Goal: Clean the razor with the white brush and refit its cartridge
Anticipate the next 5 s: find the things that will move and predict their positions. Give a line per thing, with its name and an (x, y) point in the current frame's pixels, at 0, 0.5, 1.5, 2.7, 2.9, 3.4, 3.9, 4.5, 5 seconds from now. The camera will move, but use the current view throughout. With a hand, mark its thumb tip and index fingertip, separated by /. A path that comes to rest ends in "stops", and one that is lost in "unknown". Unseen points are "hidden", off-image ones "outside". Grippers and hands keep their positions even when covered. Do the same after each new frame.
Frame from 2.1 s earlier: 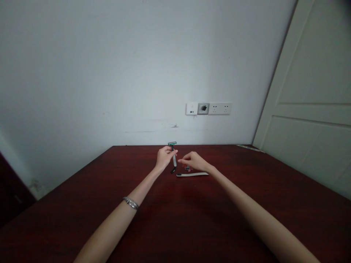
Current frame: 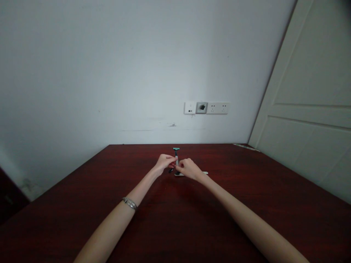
razor blade cartridge: (171, 171) (171, 171) (171, 171) (170, 170) (170, 171) (169, 167) (173, 161) (176, 161) (176, 156)
left hand: (179, 158)/(177, 162) (180, 157)/(178, 162) (168, 160)/(168, 163) (170, 172)/(168, 173) (170, 172)/(168, 173) (167, 168)/(166, 171) (171, 163)/(170, 166) (173, 163)/(172, 165) (171, 155)/(169, 159)
right hand: (177, 166)/(181, 172) (177, 165)/(180, 171) (175, 166)/(178, 166) (177, 160)/(182, 167) (181, 156)/(186, 163) (182, 159)/(183, 162) (178, 161)/(175, 159) (178, 161)/(176, 160) (181, 157)/(180, 157)

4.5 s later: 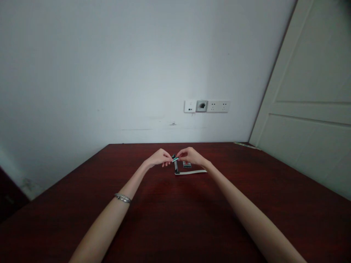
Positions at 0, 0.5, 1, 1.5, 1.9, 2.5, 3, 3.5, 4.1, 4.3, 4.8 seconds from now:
silver and black razor: (176, 165) (176, 165) (176, 165) (176, 165) (176, 165) (176, 164) (176, 165) (176, 159) (181, 146) (187, 144) (230, 159)
razor blade cartridge: (175, 159) (176, 154) (186, 161) (186, 161) (186, 162) (186, 162) (186, 162) hidden hidden hidden hidden
left hand: (173, 161)/(172, 164) (170, 153)/(169, 158) (168, 153)/(167, 157) (169, 154)/(168, 158) (169, 159)/(168, 162) (177, 162)/(174, 164) (177, 162)/(175, 160) (178, 155)/(176, 158) (183, 144)/(180, 149) (184, 143)/(183, 145) (186, 159)/(184, 162)
right hand: (178, 160)/(176, 159) (181, 155)/(180, 155) (190, 163)/(190, 163) (190, 164)/(189, 164) (192, 161)/(190, 161) (189, 161)/(189, 163) (188, 162)/(190, 165) (185, 160)/(189, 163) (181, 155)/(183, 155) (188, 151)/(191, 152) (231, 165)/(236, 168)

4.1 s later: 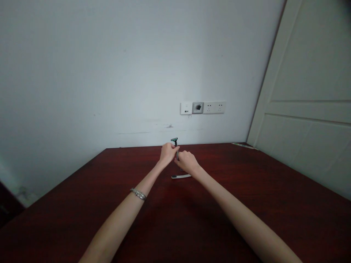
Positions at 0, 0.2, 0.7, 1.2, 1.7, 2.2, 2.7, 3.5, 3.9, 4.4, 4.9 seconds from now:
silver and black razor: (177, 149) (183, 147) (227, 161) (229, 165) stops
white brush: (183, 176) (183, 176) (183, 176) (183, 176) (183, 176) (183, 176) (189, 176) (245, 170) (245, 171) (241, 171) (241, 171)
clear cartridge case: (184, 167) (184, 167) (184, 167) (184, 167) (184, 167) (184, 167) (184, 167) (184, 167) (184, 166) (186, 166) (211, 176)
left hand: (178, 147)/(176, 152) (180, 146)/(179, 148) (182, 163)/(180, 165) (179, 165)/(178, 168) (174, 164)/(175, 166) (176, 164)/(176, 165) (178, 161)/(178, 163) (184, 171)/(184, 160) (182, 170)/(184, 160) (185, 169)/(186, 159) (210, 184)/(211, 165)
right hand: (177, 158)/(179, 159) (184, 155)/(187, 155) (229, 167)/(233, 170) (231, 171)/(236, 174) (229, 170)/(235, 172) (199, 174)/(196, 173) (197, 176)/(196, 176) (248, 174)/(249, 178) (245, 174)/(246, 177) (239, 168)/(241, 171) (218, 187)/(209, 170)

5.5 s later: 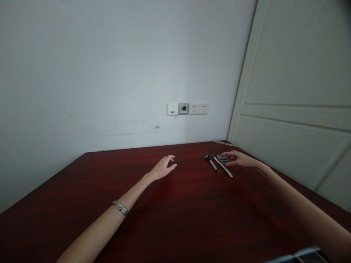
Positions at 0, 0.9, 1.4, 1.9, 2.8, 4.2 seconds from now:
silver and black razor: (212, 164) (212, 164) (212, 164) (212, 164) (212, 164) (192, 159)
clear cartridge case: (223, 159) (228, 165) stops
left hand: (176, 165)/(175, 159) (155, 164)/(155, 162) (144, 171)/(145, 167) (144, 171)/(145, 169) (144, 172)/(145, 169) (173, 158)/(171, 163)
right hand: (226, 165)/(221, 157) (232, 163)/(226, 155) (189, 159)/(187, 154) (177, 170)/(176, 163) (181, 168)/(179, 163) (194, 162)/(194, 164)

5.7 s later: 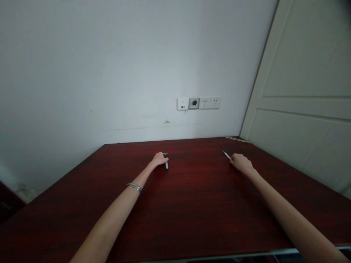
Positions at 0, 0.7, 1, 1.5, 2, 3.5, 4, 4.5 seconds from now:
white brush: (229, 158) (221, 160) (190, 164) (178, 165) stops
clear cartridge case: (239, 159) (239, 159) (239, 159) (239, 159) (239, 159) (241, 158) (215, 156) (184, 158)
right hand: (232, 160)/(232, 161) (218, 159)/(220, 162) (190, 164)/(190, 166) (177, 164)/(178, 165) (174, 165)/(176, 166) (238, 160)/(240, 153) (213, 160)/(215, 149) (182, 163)/(184, 152)

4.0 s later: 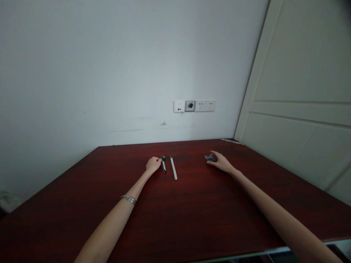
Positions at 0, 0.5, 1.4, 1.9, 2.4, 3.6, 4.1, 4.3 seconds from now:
silver and black razor: (163, 165) (163, 165) (163, 165) (163, 165) (163, 165) (164, 165) (163, 163) (163, 156)
clear cartridge case: (211, 158) (180, 160) stops
left hand: (161, 159)/(161, 165) (160, 159)/(161, 165) (159, 158)/(160, 164) (152, 160)/(148, 157) (152, 161)/(149, 158) (167, 166)/(161, 168) (165, 164)/(161, 166) (164, 159)/(162, 162)
right hand: (208, 162)/(210, 151) (178, 166)/(180, 154) (187, 158)/(187, 153) (192, 159)/(191, 156) stops

